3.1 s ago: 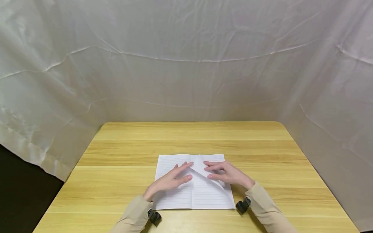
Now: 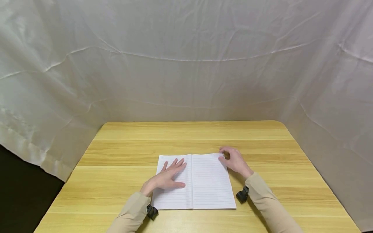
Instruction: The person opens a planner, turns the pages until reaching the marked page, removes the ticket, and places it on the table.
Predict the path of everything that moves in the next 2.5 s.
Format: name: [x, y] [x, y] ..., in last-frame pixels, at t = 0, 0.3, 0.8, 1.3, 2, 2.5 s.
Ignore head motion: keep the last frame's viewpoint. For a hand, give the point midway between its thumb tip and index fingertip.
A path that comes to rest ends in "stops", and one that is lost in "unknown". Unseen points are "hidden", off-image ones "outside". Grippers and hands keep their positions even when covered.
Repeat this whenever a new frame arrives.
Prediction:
right hand: [220, 157] [218, 157] [212, 168] [209, 172] [207, 169] [211, 165]

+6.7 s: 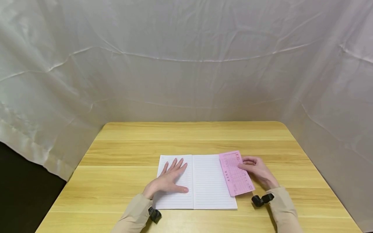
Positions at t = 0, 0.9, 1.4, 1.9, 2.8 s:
pink paper ticket: [236, 173] [245, 173] [244, 174] [244, 177] [244, 177]
left hand: [189, 176] [185, 170] [183, 168] [178, 160] [175, 155]
right hand: [238, 165] [250, 163] [249, 159] [226, 166] [221, 167]

